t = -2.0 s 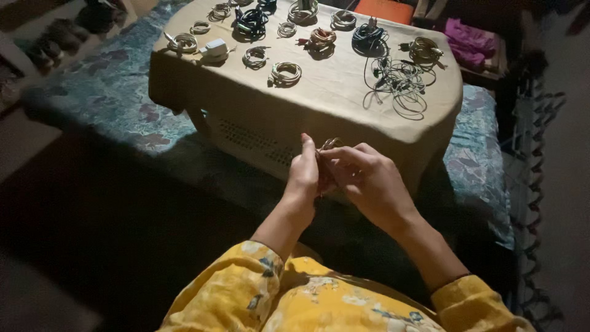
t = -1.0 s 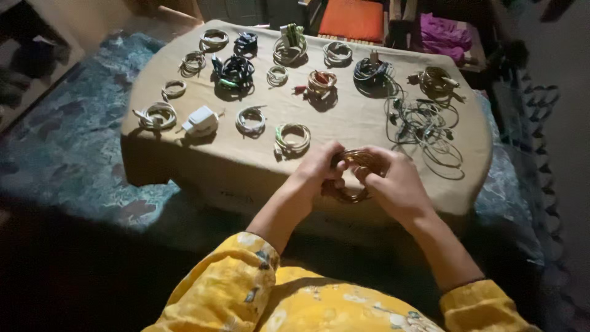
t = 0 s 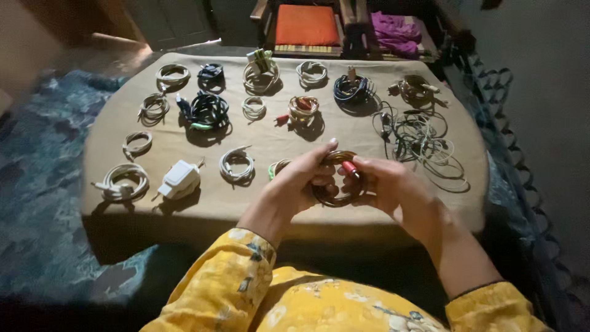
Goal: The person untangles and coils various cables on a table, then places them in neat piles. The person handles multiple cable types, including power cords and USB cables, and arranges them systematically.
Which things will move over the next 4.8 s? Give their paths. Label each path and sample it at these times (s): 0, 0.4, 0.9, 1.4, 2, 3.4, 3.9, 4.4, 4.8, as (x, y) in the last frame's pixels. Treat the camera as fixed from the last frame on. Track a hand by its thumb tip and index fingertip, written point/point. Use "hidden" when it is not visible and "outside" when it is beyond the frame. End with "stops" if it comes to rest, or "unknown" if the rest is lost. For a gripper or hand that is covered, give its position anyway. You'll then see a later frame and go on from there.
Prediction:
coiled brown cable with red plug: (337, 178) (341, 152) (349, 163) (358, 154) stops
tangled black earphones: (413, 139) (413, 139) (413, 139) (413, 139) (413, 139) (406, 134) (422, 137) (426, 137) (419, 133)
left hand: (332, 141)/(333, 160) (334, 127)/(339, 142) (338, 153)/(341, 166) (369, 158)/(355, 145) (385, 173)/(382, 141) (391, 139)/(375, 139) (400, 128)/(395, 125) (398, 136)/(391, 130) (412, 136)/(399, 130)
right hand: (361, 158)/(346, 169) (366, 143)/(354, 149) (360, 158)/(360, 163) (431, 156)/(443, 147) (505, 122)/(500, 122) (463, 130)/(448, 133) (496, 125)/(485, 115) (470, 137)/(478, 115) (423, 160)/(417, 152)

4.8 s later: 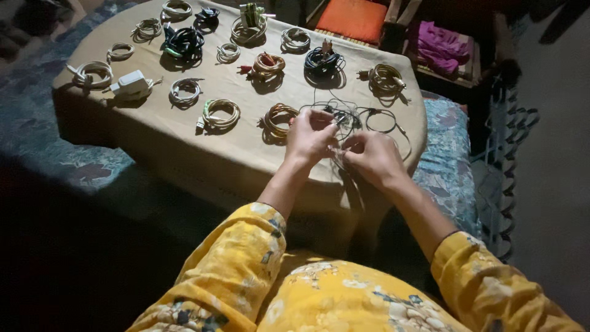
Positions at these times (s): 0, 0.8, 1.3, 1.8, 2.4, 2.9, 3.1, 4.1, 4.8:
thin white earphone cable: (341, 148) (346, 147) (347, 130) (347, 137) (347, 138) (345, 142) (347, 140) (359, 111) (367, 137)
tangled black earphones: (348, 126) (347, 128) (347, 128) (347, 135) (343, 140) (342, 145) (342, 146) (353, 141) (362, 144)
left hand: (336, 125)/(330, 118) (346, 139)/(344, 141) (342, 113)/(333, 92) (342, 108)/(337, 94) (341, 113)/(332, 99) (341, 119)/(325, 103) (346, 110)/(335, 102) (323, 85)/(317, 79) (343, 143)/(344, 151)
right hand: (343, 154)/(345, 146) (357, 135)/(357, 134) (363, 128)/(359, 118) (368, 123)/(366, 119) (371, 122)/(376, 119) (355, 123)/(356, 127) (359, 124)/(362, 126) (388, 106)/(380, 117) (400, 111)/(395, 119)

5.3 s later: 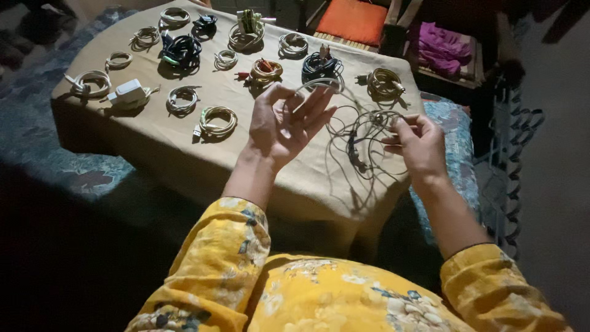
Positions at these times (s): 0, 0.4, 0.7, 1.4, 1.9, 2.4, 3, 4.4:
thin white earphone cable: (353, 111) (366, 127) (362, 123) (368, 113) (353, 132) (340, 148) (334, 156) (331, 137)
tangled black earphones: (360, 144) (358, 145) (356, 143) (360, 143) (351, 143) (341, 139) (339, 141) (339, 150)
left hand: (290, 90)/(290, 98) (285, 86)/(289, 100) (345, 128)/(334, 145) (351, 99)/(359, 110) (337, 108)/(344, 133) (311, 114)/(329, 147) (324, 134)/(324, 154) (318, 106)/(324, 118)
right hand: (397, 119)/(394, 122) (401, 119)/(399, 121) (393, 122)/(391, 115) (388, 109)/(397, 103) (371, 135)/(375, 124) (346, 161)/(350, 152) (343, 167)/(345, 162) (365, 116)/(364, 113)

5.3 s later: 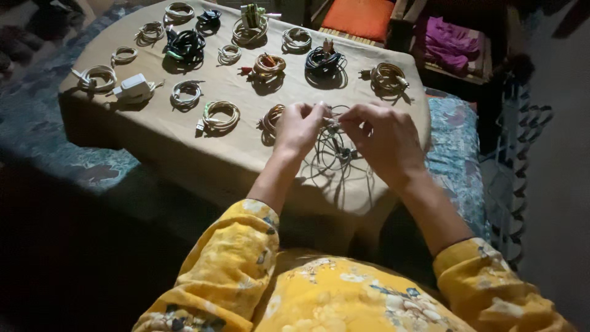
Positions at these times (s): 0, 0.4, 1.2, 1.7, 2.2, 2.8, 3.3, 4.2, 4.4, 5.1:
thin white earphone cable: (333, 126) (356, 128) (319, 138) (327, 126) (328, 120) (338, 134) (351, 112) (343, 137) (364, 117) (362, 130)
tangled black earphones: (336, 148) (332, 133) (331, 132) (339, 133) (340, 135) (345, 135) (342, 141) (346, 142) (358, 140) (358, 146)
left hand: (324, 103)/(322, 117) (300, 102)/(302, 119) (298, 105)/(301, 120) (317, 111)/(317, 104) (311, 113)/(315, 101) (324, 115)/(327, 118) (336, 87)/(344, 83) (352, 105)/(350, 109) (288, 74)/(300, 79) (363, 119)/(364, 113)
right hand: (342, 124)/(341, 118) (465, 106)/(453, 93) (355, 158)/(354, 146) (418, 118)/(410, 121) (367, 139)/(355, 143) (361, 130)/(355, 121) (365, 130)/(361, 123) (380, 113)/(370, 120) (410, 117)/(398, 124) (371, 107)/(365, 107)

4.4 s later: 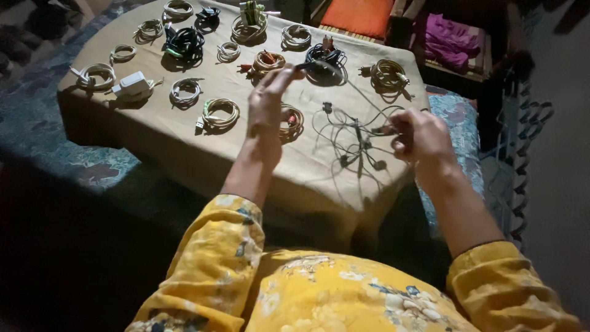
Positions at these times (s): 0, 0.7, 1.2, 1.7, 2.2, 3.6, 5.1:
thin white earphone cable: (363, 114) (361, 128) (362, 125) (359, 124) (348, 124) (356, 125) (341, 129)
tangled black earphones: (357, 138) (357, 145) (361, 140) (358, 140) (360, 139) (353, 138) (343, 140)
left hand: (286, 72)/(299, 77) (362, 117)/(363, 111) (248, 42)/(259, 52) (355, 123)/(343, 97) (251, 55)/(264, 53) (300, 102)/(298, 120) (327, 105)/(325, 132)
right hand: (410, 114)/(398, 121) (370, 104)/(364, 105) (398, 109)/(389, 111) (372, 103)/(364, 103) (395, 108)/(384, 111) (401, 95)/(391, 93) (353, 103)/(342, 99)

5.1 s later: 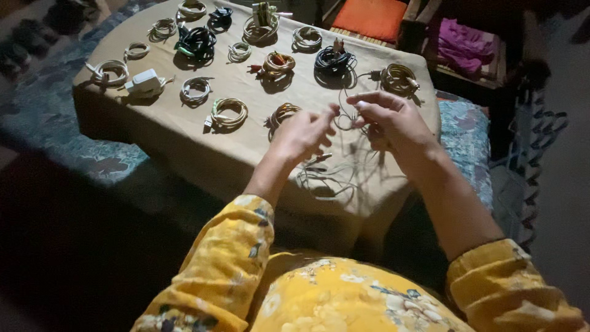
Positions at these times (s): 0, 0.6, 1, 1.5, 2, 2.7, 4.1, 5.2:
thin white earphone cable: (350, 134) (378, 120) (358, 125) (363, 137) (387, 102) (318, 111) (206, 183) (211, 198)
tangled black earphones: (351, 144) (371, 133) (364, 141) stops
left hand: (337, 108)/(333, 136) (336, 139)/(332, 131) (364, 111)/(356, 119) (320, 101)/(320, 105) (367, 115)/(371, 123) (239, 92)/(238, 104) (105, 166)/(107, 164) (214, 174)/(234, 186)
right hand: (364, 108)/(353, 104) (418, 68)/(399, 73) (388, 84)/(368, 87) (461, 72)/(450, 72) (454, 66)/(441, 69) (450, 112)/(442, 112) (310, 196)/(311, 194) (199, 203)/(202, 195)

